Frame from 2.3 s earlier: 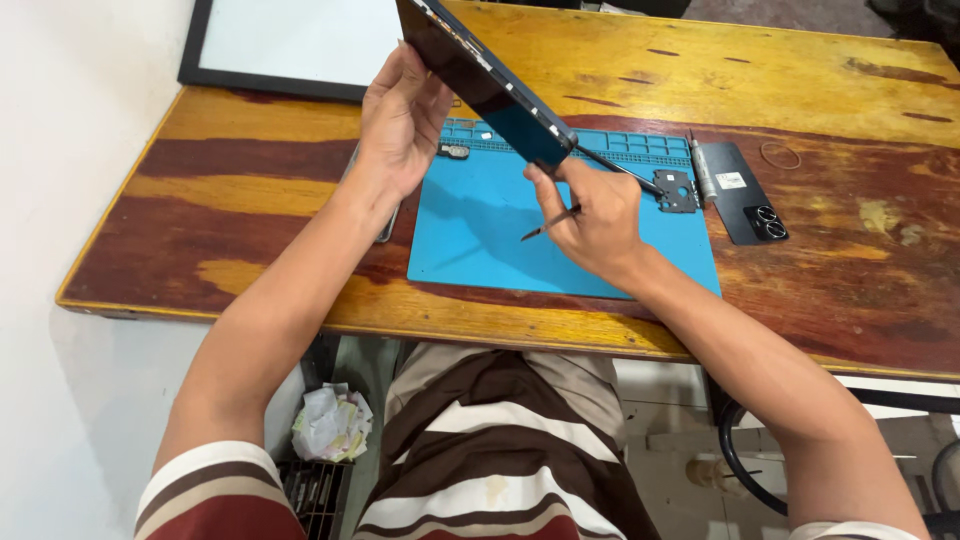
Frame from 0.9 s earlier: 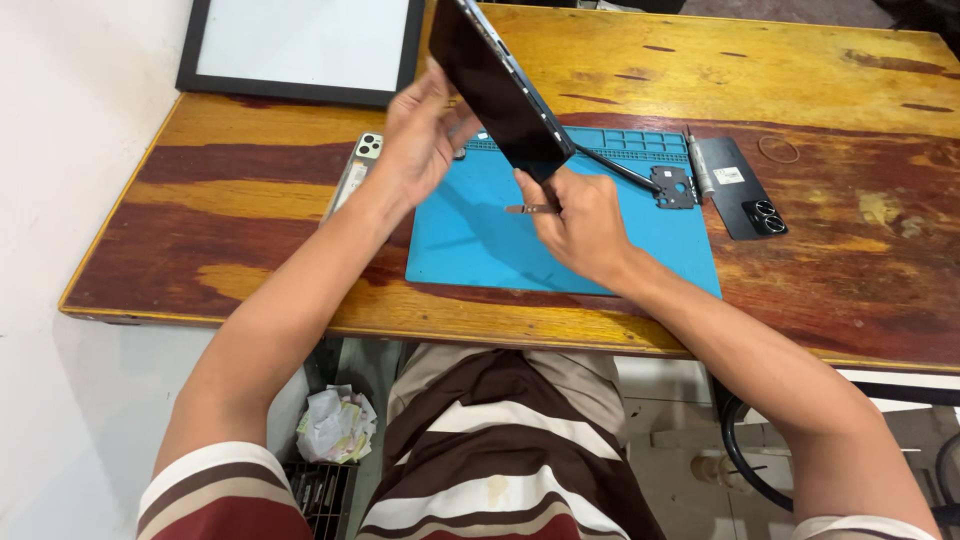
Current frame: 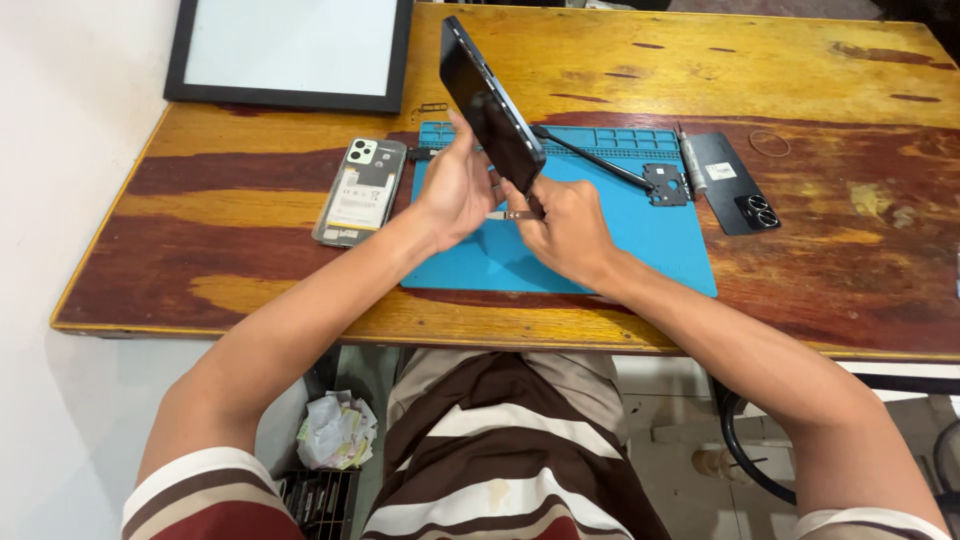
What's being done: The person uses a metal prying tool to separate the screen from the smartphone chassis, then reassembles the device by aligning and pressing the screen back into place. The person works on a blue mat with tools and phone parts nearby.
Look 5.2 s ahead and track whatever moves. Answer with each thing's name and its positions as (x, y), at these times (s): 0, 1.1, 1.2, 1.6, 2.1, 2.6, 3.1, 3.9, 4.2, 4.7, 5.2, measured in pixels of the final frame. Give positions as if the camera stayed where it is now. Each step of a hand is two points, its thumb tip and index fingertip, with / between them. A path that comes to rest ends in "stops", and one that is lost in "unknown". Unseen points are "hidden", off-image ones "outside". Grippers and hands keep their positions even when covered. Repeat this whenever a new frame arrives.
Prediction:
black smartphone: (490, 108) (503, 181) (515, 169) (527, 153) (525, 152) (521, 176) (517, 185) (513, 191) stops
thin metal prying tool: (528, 216) (564, 177) (572, 170) (583, 152) (591, 151) (586, 158) (576, 177) (581, 134) (576, 157) (581, 181) (573, 156)
left hand: (453, 107)/(512, 122) (474, 126)/(509, 168) (454, 129)/(509, 160) (457, 175)/(462, 162) (458, 162)/(462, 134) (440, 174)/(458, 155) (471, 221)/(483, 171) (485, 213)/(487, 189) (484, 211)/(485, 192) (487, 213)/(485, 190) (503, 203)/(519, 198)
right hand: (508, 189)/(514, 193) (557, 177)/(549, 154) (556, 173)/(556, 148) (556, 160)/(572, 144) (556, 165)/(576, 151) (572, 190)/(565, 162) (573, 215)/(559, 178) (563, 148)/(558, 169) (563, 167)/(568, 182) (559, 215)/(552, 205) (558, 174)/(553, 182)

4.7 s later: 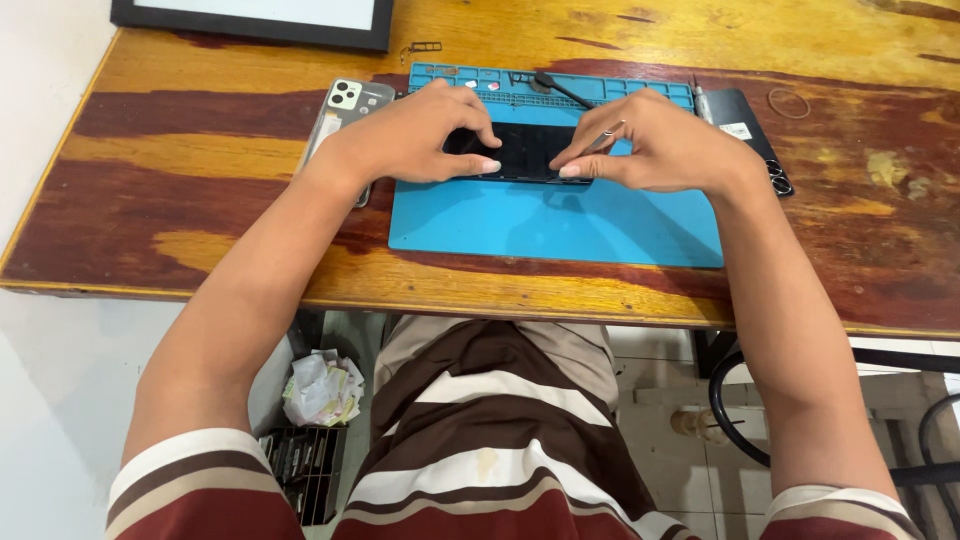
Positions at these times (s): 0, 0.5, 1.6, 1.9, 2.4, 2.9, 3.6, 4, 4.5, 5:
black smartphone: (518, 153) (524, 153) (531, 153) (530, 152) (541, 151) (538, 150) (515, 176) (509, 208) (518, 218) (508, 211)
thin metal prying tool: (597, 143) (587, 114) (587, 116) (585, 117) (589, 116) (593, 124) (594, 137) (589, 136) (605, 110) (584, 132)
left hand: (489, 175)/(488, 148) (508, 163)/(525, 159) (541, 221)/(546, 180) (540, 217)/(545, 179) (541, 223)/(547, 181) (540, 212)/(551, 179) (530, 184)/(514, 141) (545, 203)/(489, 140) (511, 158)/(491, 102) (499, 259)/(549, 167)
right hand: (570, 180)/(562, 168) (570, 134)/(563, 142) (564, 145)/(582, 116) (564, 149)/(581, 125) (570, 151)/(585, 128) (573, 152)/(595, 148) (575, 164)/(573, 164) (567, 155)/(584, 171) (574, 180)/(571, 150) (562, 156)/(565, 154)

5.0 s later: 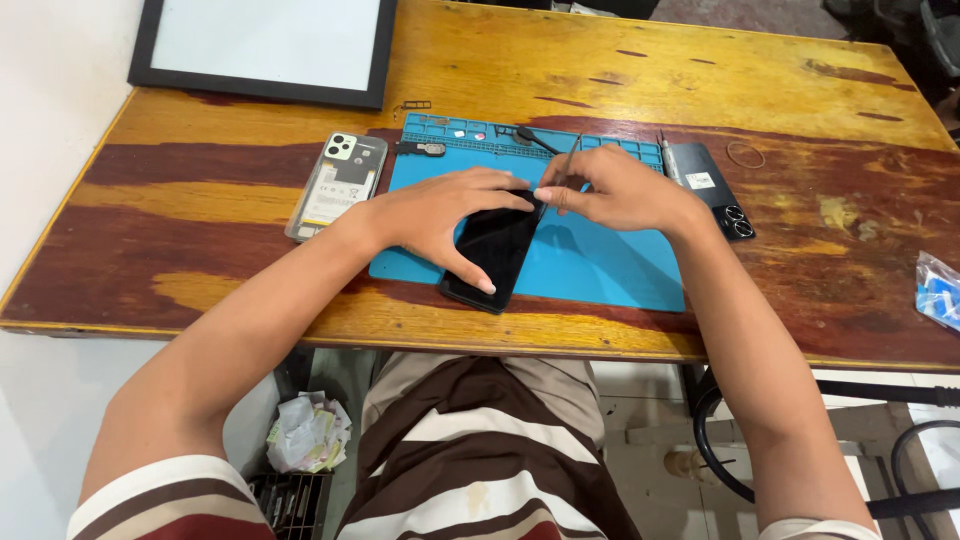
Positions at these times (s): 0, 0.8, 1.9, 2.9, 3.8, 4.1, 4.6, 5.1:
thin metal prying tool: (561, 175) (570, 162) (574, 152) (576, 179) (583, 183) (585, 183) (578, 183) (585, 174)
left hand: (485, 294)/(529, 208) (498, 292)/(534, 199) (482, 324)/(531, 196) (467, 333)/(528, 190) (478, 313)/(534, 194) stops
right hand: (541, 198)/(545, 195) (546, 188)/(552, 205) (553, 173)/(557, 173) (566, 207)/(546, 199) (572, 210)/(548, 196) (572, 208)/(550, 197) (568, 207)/(546, 199) (576, 195)/(555, 187)

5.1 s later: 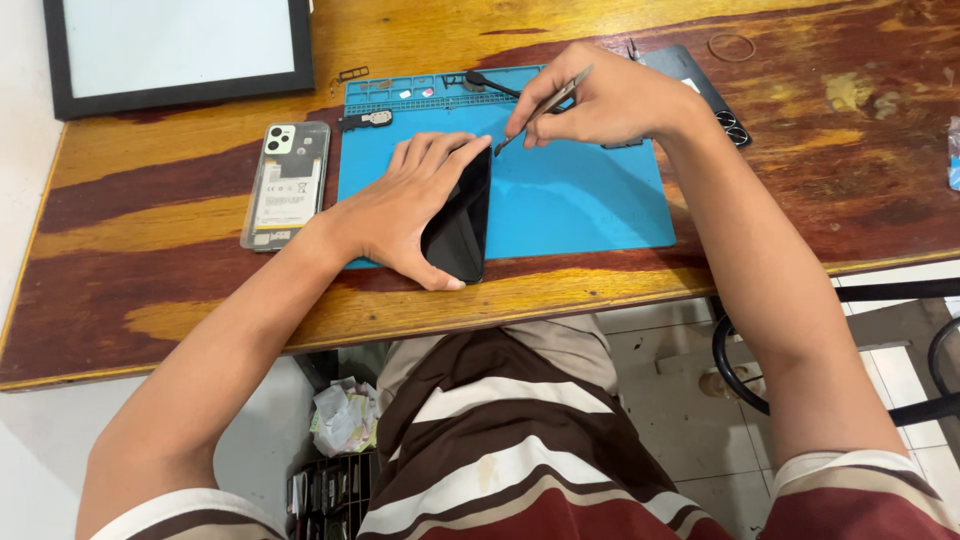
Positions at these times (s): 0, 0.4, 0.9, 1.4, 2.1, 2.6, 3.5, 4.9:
thin metal prying tool: (543, 110) (537, 111) (517, 96) (506, 102) (541, 91) (547, 103) (543, 113) (500, 106)
left hand: (454, 289)/(485, 140) (455, 289)/(487, 140) (452, 288)/(486, 151) (447, 286)/(487, 165) (448, 285)/(486, 157) (457, 296)/(494, 135) (457, 288)/(491, 139) (451, 284)/(479, 146)
right hand: (537, 136)/(513, 132) (527, 142)/(508, 134) (513, 123)/(503, 129) (507, 129)/(499, 129) (528, 114)/(505, 125) (530, 119)/(508, 123) (528, 138)/(503, 135) (485, 146)/(494, 133)

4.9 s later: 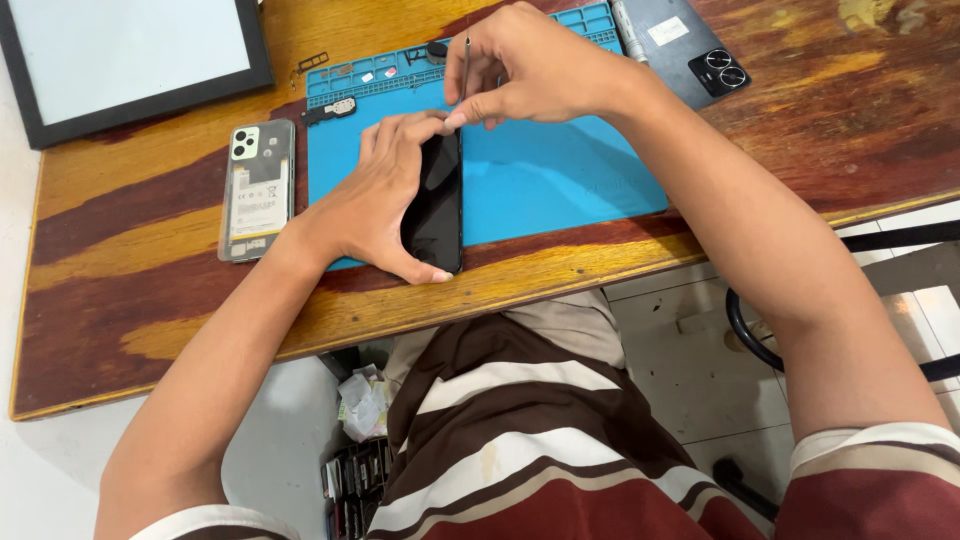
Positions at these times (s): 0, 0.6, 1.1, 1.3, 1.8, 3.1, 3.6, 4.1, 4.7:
thin metal prying tool: (463, 78) (459, 80) (444, 88) (441, 85) (446, 88) (450, 95) (454, 94) (457, 85) (461, 74)
left hand: (442, 278)/(448, 127) (442, 279)/(444, 143) (445, 279)/(446, 152) (444, 278)/(450, 151) (452, 269)/(453, 158) (462, 261)/(459, 171) (465, 249)/(457, 180) (463, 222)/(451, 190) (449, 191)/(445, 128)
right hand: (453, 126)/(464, 109) (448, 104)/(458, 108) (431, 100)/(450, 100) (428, 104)/(447, 101) (435, 126)/(448, 111) (439, 116)/(450, 104) (440, 118)/(454, 107) (476, 43)/(480, 66) (467, 91)/(471, 95)

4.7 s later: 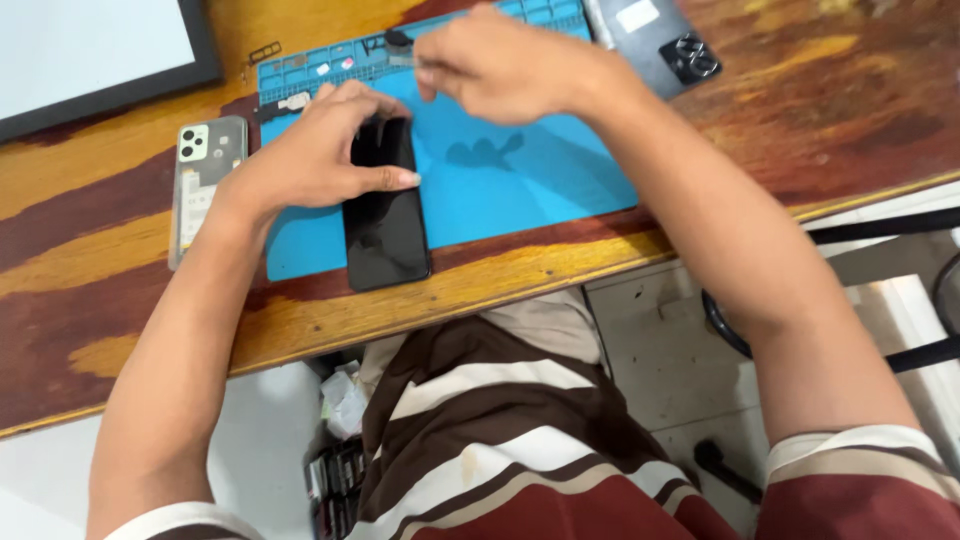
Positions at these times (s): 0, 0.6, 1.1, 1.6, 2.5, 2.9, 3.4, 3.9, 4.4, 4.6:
black smartphone: (384, 202) (368, 203) (357, 173) (335, 124) (314, 164) (328, 192) (343, 197) (353, 211) stops
thin metal prying tool: (417, 63) (413, 117) (383, 140) (355, 145) (385, 22) (376, 7) (375, 42) (353, 75) (353, 92) (344, 95)
left hand: (409, 188)/(403, 121) (393, 170)/(381, 111) (355, 145)/(328, 86) (270, 58)/(347, 80) (316, 61)/(345, 144) (358, 101)/(366, 169) (377, 114)/(371, 186) (390, 139)/(411, 177) (390, 143)/(408, 181) (394, 148)/(410, 174)
right hand: (425, 82)/(429, 86) (403, 138)/(442, 141) (367, 201)/(408, 195) (330, 159)/(348, 161) (357, 32)/(360, 40) (363, 35)/(357, 41) (352, 99)/(351, 101) (348, 124)/(354, 130) (345, 137)/(353, 141) (338, 140)/(355, 142)

